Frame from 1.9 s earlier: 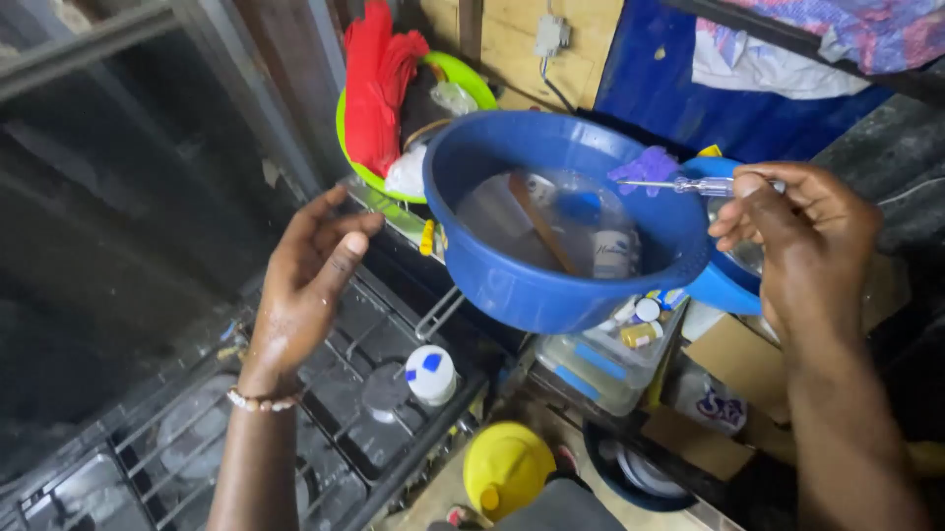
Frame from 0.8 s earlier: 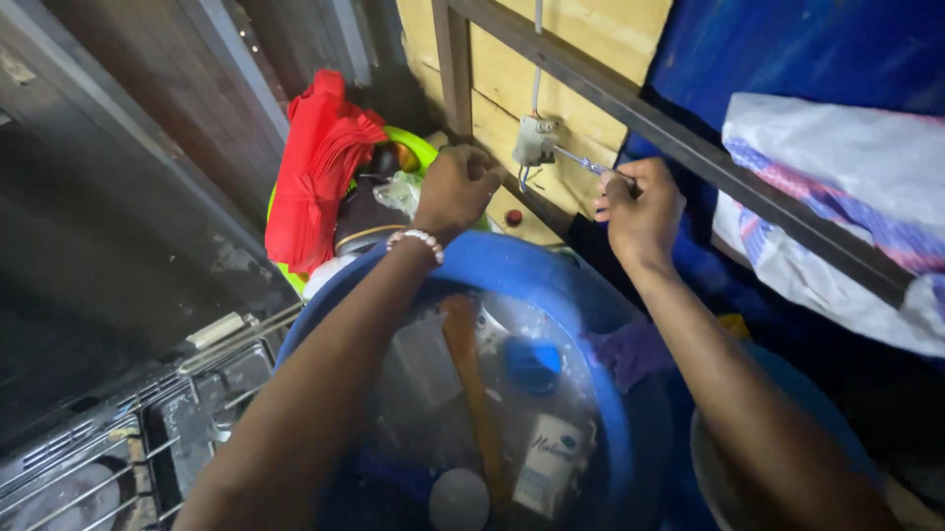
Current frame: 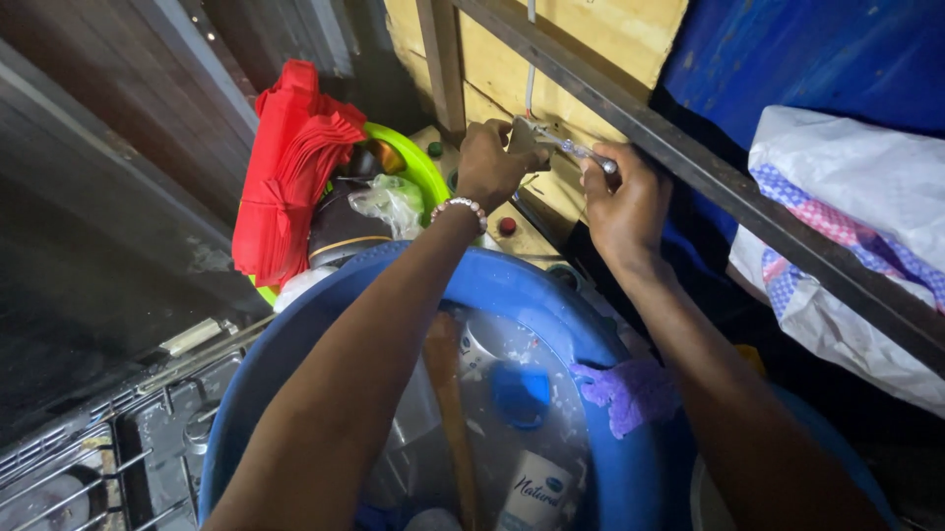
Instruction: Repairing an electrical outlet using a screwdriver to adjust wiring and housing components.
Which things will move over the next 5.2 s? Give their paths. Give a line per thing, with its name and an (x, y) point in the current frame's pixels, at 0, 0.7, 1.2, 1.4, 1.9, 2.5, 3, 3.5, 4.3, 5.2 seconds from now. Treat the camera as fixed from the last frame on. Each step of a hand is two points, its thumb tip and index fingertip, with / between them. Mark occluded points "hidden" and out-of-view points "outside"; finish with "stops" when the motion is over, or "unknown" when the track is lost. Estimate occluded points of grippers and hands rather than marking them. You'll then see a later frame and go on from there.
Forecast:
clear-handled tester screwdriver: (577, 149) (573, 156) (575, 155) (575, 152) (574, 152) (574, 151) (574, 149) (572, 151) (566, 160) (558, 155)
right hand: (586, 162)/(590, 149) (573, 165)/(580, 152) (583, 160)/(590, 162) (572, 160)/(581, 156) (574, 150)/(586, 161) (585, 149)/(592, 156) (574, 159)/(580, 143) (580, 156)/(577, 145) (557, 155)/(578, 161) (555, 165)/(568, 138)

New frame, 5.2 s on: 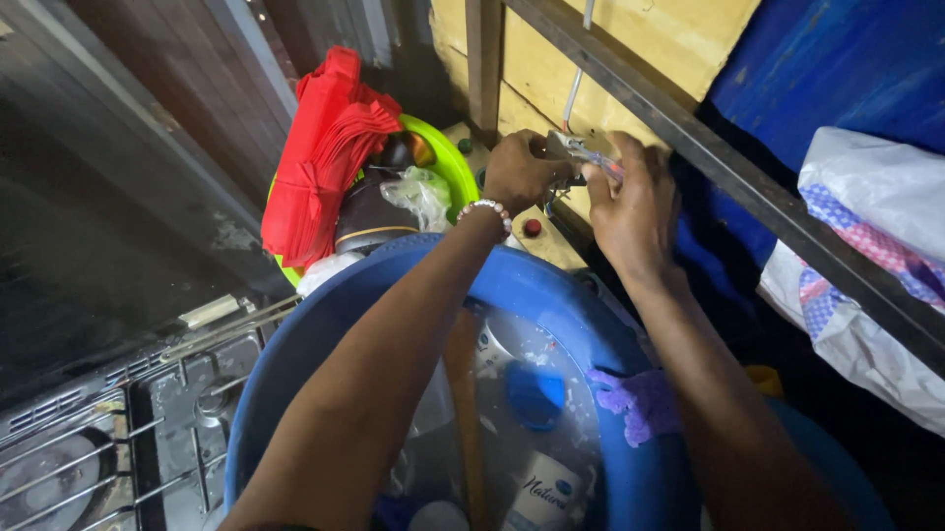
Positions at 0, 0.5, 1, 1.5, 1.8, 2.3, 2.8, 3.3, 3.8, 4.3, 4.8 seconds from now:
clear-handled tester screwdriver: (595, 158) (596, 161) (607, 164) (599, 163) (605, 162) (606, 165) (622, 165) stops
right hand: (591, 167)/(607, 142) (595, 170)/(591, 148) (604, 173)/(612, 160) (610, 162)/(619, 171) (609, 176)/(611, 152) (608, 180)/(601, 161) (630, 177)/(632, 161) (624, 173)/(626, 157) (616, 167)/(629, 164) (631, 167)/(632, 155) (635, 159)/(643, 153)

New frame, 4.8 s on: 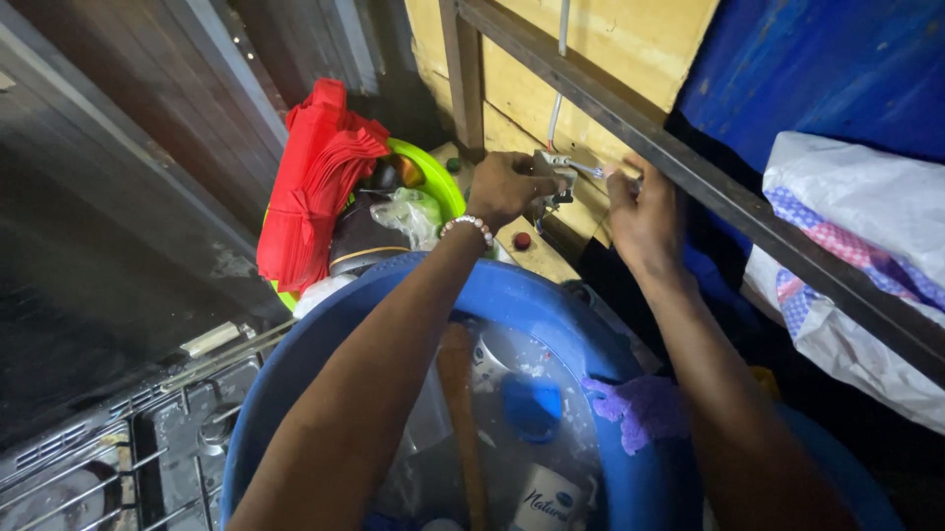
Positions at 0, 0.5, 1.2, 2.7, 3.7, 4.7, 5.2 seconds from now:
right hand: (613, 169)/(621, 163) (610, 181)/(612, 167) (621, 179)/(623, 183) (624, 189)/(625, 190) (616, 188)/(618, 187) (597, 192)/(602, 176) (604, 181)/(609, 188)

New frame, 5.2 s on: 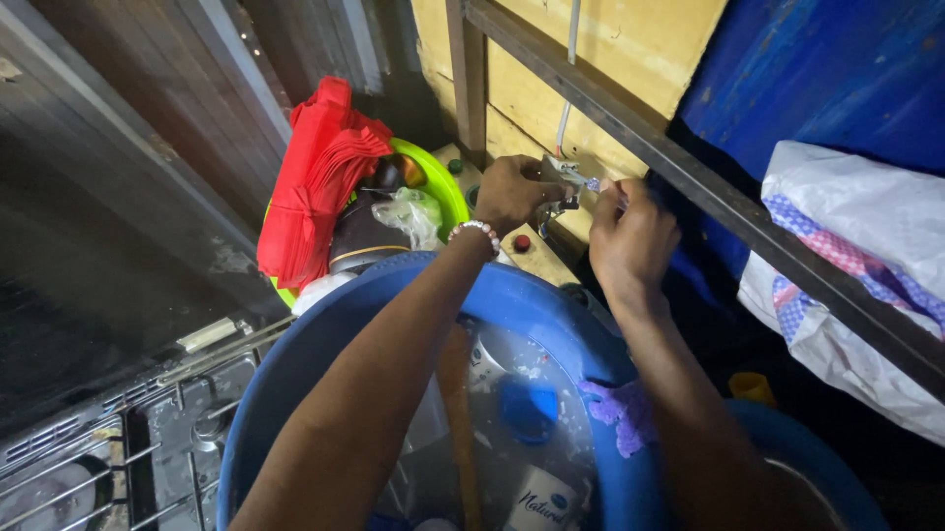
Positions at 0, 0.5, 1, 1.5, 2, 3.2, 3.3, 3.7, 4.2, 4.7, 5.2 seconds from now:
right hand: (607, 186)/(611, 193) (593, 183)/(607, 198) (578, 190)/(609, 183) (573, 200)/(599, 199) (575, 199)/(605, 188) (586, 194)/(587, 191) (588, 200)/(595, 190) (593, 205)/(590, 197) (589, 199)/(593, 190) (596, 192)/(612, 202) (589, 198)/(589, 194)

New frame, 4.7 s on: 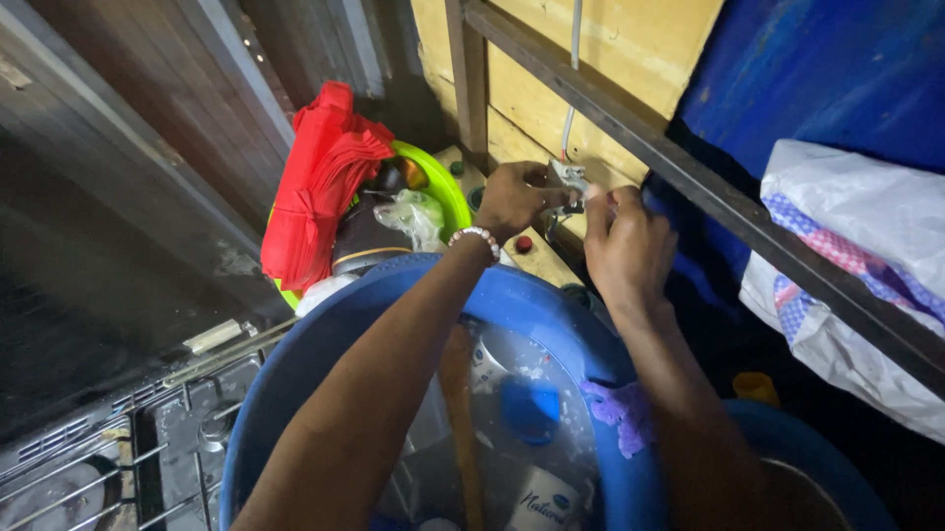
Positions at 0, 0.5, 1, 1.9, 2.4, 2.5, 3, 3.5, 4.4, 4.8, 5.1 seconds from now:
clear-handled tester screwdriver: (592, 193) (587, 195) (589, 197) (605, 193) (611, 199) (611, 200) (611, 200) (594, 179) (580, 185) (586, 193) (596, 189)
left hand: (579, 197)/(555, 175) (574, 200)/(556, 182) (568, 197)/(550, 174) (563, 205)/(557, 172) (560, 207)/(547, 161) (561, 209)/(547, 161) (563, 208)/(551, 158) (560, 206)/(551, 154) (559, 209)/(550, 160) stops
right hand: (593, 193)/(609, 203) (585, 199)/(585, 195) (595, 200)/(599, 206) (608, 206)/(610, 187) (614, 214)/(617, 198) (615, 213)/(618, 198) (616, 214)/(617, 197) (595, 184)/(599, 172) (574, 197)/(577, 180) (582, 195)/(584, 181) (595, 196)/(599, 179)

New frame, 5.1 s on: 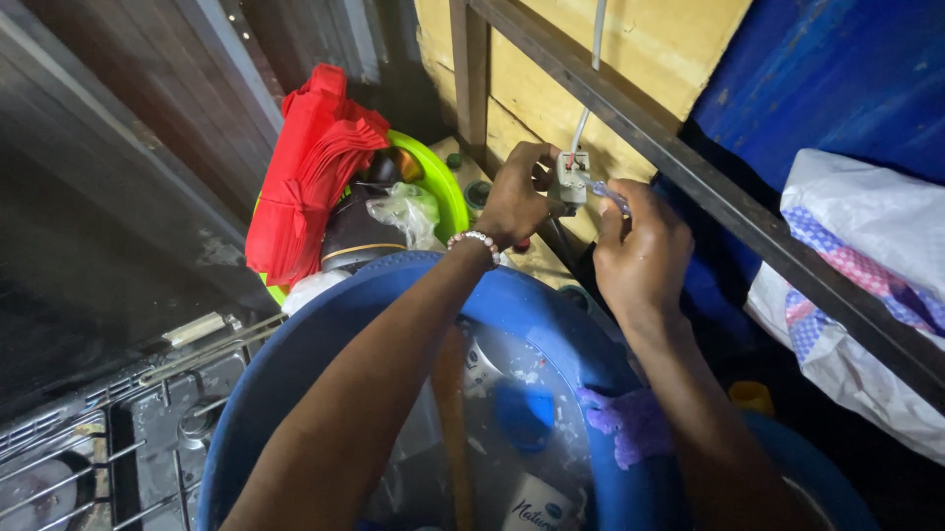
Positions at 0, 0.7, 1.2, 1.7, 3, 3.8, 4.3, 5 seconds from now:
clear-handled tester screwdriver: (605, 192) (602, 184) (603, 182) (597, 174) (606, 204) stops
right hand: (603, 199)/(609, 182) (601, 187)/(610, 182) (599, 186)/(604, 187) (592, 177)/(604, 178) (598, 208)/(605, 205) (608, 203)/(607, 190) (614, 209)/(612, 202) (602, 212)/(600, 206)

